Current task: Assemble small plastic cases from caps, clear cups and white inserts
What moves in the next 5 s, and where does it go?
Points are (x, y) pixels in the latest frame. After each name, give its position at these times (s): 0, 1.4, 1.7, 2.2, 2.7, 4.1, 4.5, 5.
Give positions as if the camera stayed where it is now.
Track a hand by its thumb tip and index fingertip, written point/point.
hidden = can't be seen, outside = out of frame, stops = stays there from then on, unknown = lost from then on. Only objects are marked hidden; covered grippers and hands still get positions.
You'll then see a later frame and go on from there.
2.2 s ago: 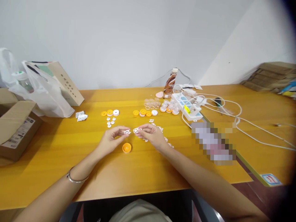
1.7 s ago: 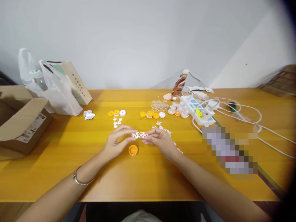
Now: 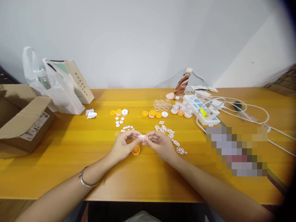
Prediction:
white lattice insert: (141, 137) (134, 133) (134, 130) (142, 139) (141, 138) (134, 147) (135, 147) (138, 145)
white lattice insert: (144, 137) (147, 130) (145, 132) (143, 139) (143, 138) hidden hidden hidden
left hand: (142, 139)/(142, 138) (135, 132)/(136, 130) (136, 132)/(136, 128) (141, 142)/(144, 137) (141, 141)/(143, 137) (136, 148)/(138, 148) (136, 148)/(138, 151) (138, 119)/(139, 116)
right hand: (144, 139)/(146, 138) (150, 133)/(151, 128) (146, 136)/(147, 131) (144, 141)/(147, 138) (144, 140)/(148, 138) (135, 155)/(137, 147) (135, 155)/(136, 148) (137, 154)/(138, 145)

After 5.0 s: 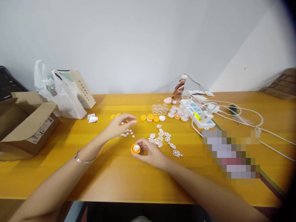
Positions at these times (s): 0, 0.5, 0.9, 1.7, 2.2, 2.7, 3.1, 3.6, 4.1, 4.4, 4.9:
white lattice insert: (136, 147) (137, 147) (137, 142) (136, 141) (135, 143) (135, 145) stops
clear plastic cup: hidden (154, 110) (139, 109) (135, 140) (135, 142) (134, 144) (135, 143) (134, 144) (134, 142) (135, 144) (133, 145)
left hand: (136, 123)/(137, 120) (153, 108)/(156, 105) (139, 106)/(138, 102) (134, 142)/(137, 136) (134, 144)/(135, 139) (131, 146)/(137, 139) (133, 143)/(137, 138) (135, 146)/(132, 145) (133, 144)/(137, 137) (137, 145)/(134, 144) (134, 146)/(139, 141)
right hand: (134, 156)/(136, 148) (136, 158)/(137, 147) (137, 152)/(136, 142) (137, 150)/(134, 145) (137, 150)/(135, 147) (137, 150)/(135, 152) (137, 149)/(136, 152) (136, 153)/(137, 153) stops

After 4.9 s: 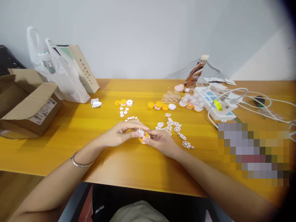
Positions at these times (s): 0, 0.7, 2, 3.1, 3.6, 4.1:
left hand: (141, 133)/(147, 129) (142, 132)/(143, 131) (142, 132)/(142, 126) (144, 136)/(145, 131) (145, 140)/(146, 133) (147, 136)/(146, 131)
right hand: (142, 140)/(141, 141) (142, 140)/(143, 140) (142, 139)/(142, 142) (145, 136)/(152, 128) (150, 132)/(150, 134) (150, 133)/(152, 130)

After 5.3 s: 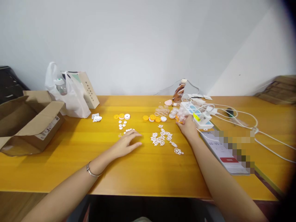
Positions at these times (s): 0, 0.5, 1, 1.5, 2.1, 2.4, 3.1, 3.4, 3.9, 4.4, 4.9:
small white disc: hidden (119, 122) (119, 122) (119, 122) (139, 147) (140, 148) (140, 148) hidden hidden hidden hidden
orange plastic cap: (116, 117) (116, 117) (116, 117) (116, 117) (116, 117) (116, 116) (121, 120) (140, 144) stops
left hand: (141, 143)/(143, 137) (142, 152)/(148, 145) (116, 120)/(119, 118) (121, 120)/(121, 121) (141, 148)/(139, 147) (120, 119)/(121, 117) (122, 122)/(122, 115) (140, 147)/(145, 139) (140, 149)/(145, 141) (130, 132)/(131, 129) (125, 133)/(125, 133)
right hand: (177, 122)/(183, 117) (160, 128)/(163, 132) (141, 163)/(136, 148) (140, 168)/(134, 148) (143, 160)/(140, 142) (144, 160)/(140, 143) (145, 159)/(139, 146) (145, 160)/(138, 145) (144, 160)/(141, 140) stops

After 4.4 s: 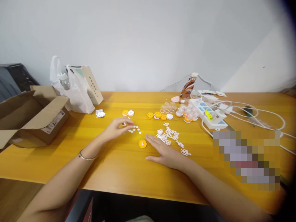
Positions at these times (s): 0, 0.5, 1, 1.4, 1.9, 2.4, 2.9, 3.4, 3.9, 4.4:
tiny clear plastic piece: hidden hidden (124, 129) (127, 124) (148, 143) (149, 143) (147, 140) (143, 142) stops
left hand: (133, 129)/(135, 126) (128, 130)/(129, 131) (125, 130)/(125, 131) (128, 127)/(128, 129) (147, 142)/(147, 144) (146, 142)/(148, 143) (145, 141)/(147, 141) (142, 142)/(144, 143) (143, 142)/(147, 144) (140, 144)/(146, 143)
right hand: (148, 159)/(145, 138) (148, 158)/(145, 137) (148, 158)/(145, 137) (148, 150)/(145, 141) (149, 144)/(148, 145) (149, 145)/(149, 144) (149, 143)/(148, 142) (145, 147)/(145, 139) (146, 147)/(145, 140) (147, 146)/(144, 142)

